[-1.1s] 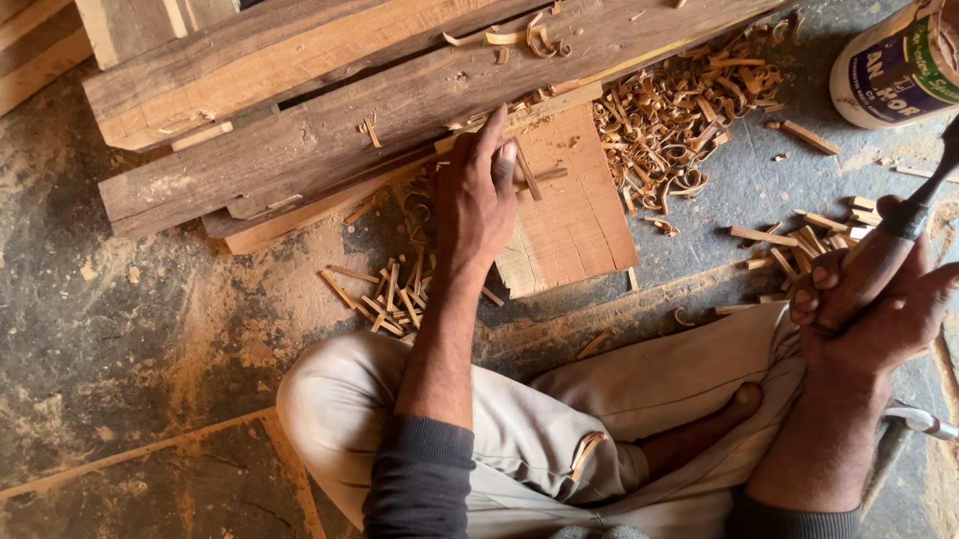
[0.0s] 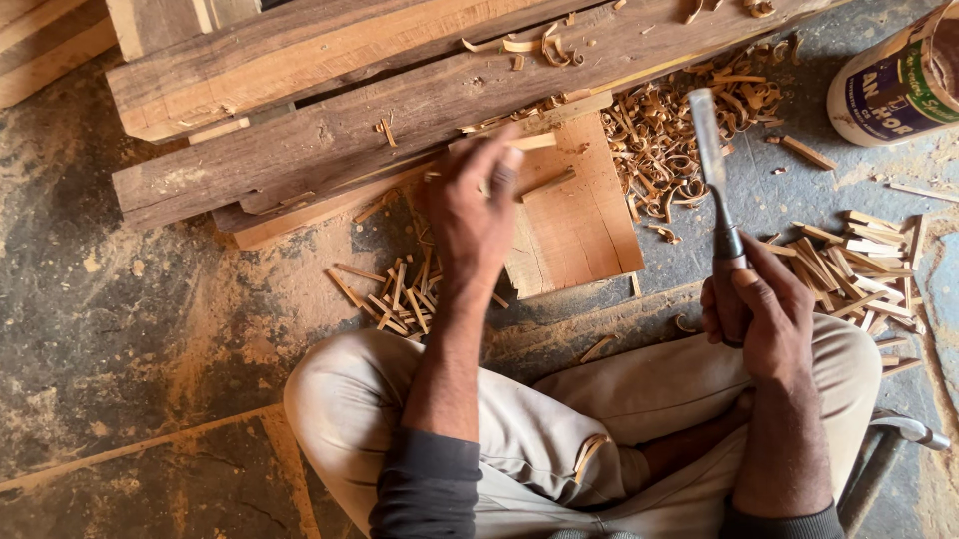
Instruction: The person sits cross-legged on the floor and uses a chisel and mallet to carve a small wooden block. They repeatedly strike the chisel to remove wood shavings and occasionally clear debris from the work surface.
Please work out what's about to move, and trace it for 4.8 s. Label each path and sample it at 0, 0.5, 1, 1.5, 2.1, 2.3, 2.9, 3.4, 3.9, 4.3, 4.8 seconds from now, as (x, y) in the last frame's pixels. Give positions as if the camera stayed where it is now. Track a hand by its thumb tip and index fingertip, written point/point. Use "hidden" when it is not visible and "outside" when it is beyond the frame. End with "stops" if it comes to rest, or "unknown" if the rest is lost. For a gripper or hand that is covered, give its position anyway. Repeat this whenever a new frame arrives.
wide chisel with wooden handle: (724, 222) (729, 217) (725, 216) (653, 275) (622, 286) stops
small thin wooden peg: (529, 144) (528, 180) (541, 167) (546, 159) (548, 159) (547, 159) (551, 159) stops
left hand: (512, 155)/(510, 131) (507, 153)/(518, 122) (547, 200)/(547, 191) (551, 202)/(546, 163) (547, 208)/(546, 161) (550, 206)/(546, 169) (552, 220)/(550, 165) (548, 222)/(550, 166) (564, 215)/(552, 162) (560, 219)/(555, 165) (549, 205)/(564, 173)
right hand: (743, 270)/(730, 227) (748, 267)/(733, 226) (744, 267)/(733, 226) (674, 331)/(686, 277) (635, 339)/(643, 288) (633, 335)/(639, 285) (634, 340)/(647, 291) stops

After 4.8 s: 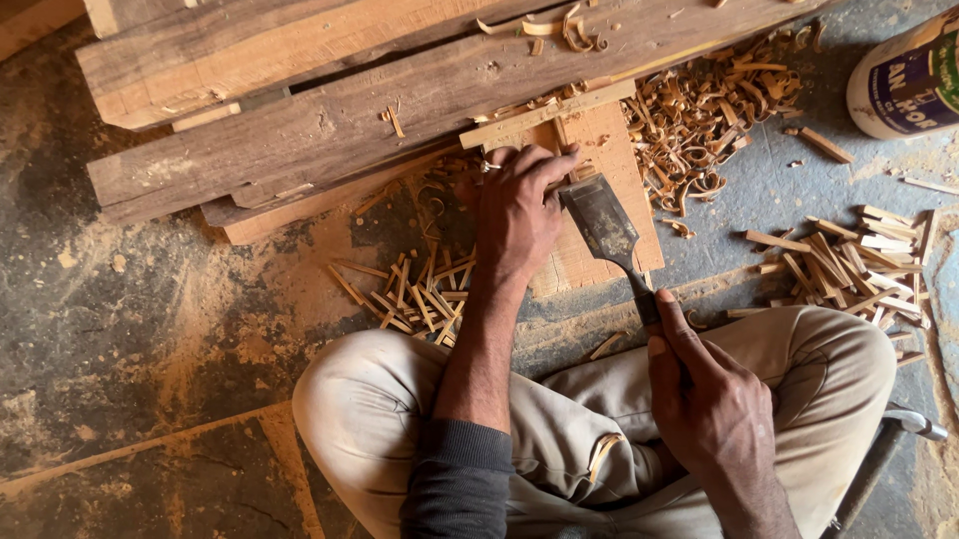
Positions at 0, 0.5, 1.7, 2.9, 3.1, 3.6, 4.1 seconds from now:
wide chisel with wooden handle: (637, 281) (641, 283) (625, 282) (619, 257) (611, 241) (617, 267) (609, 215)
left hand: (555, 194)/(572, 160) (565, 203)/(565, 155) (570, 200)/(573, 206) (573, 185)/(557, 159) (577, 186)/(556, 168) stops
right hand: (653, 342)/(663, 289) (656, 341)/(664, 290) (627, 349)/(645, 290) (608, 309)/(628, 257) (605, 293)/(627, 241) (612, 320)/(637, 268) (601, 262)/(623, 215)

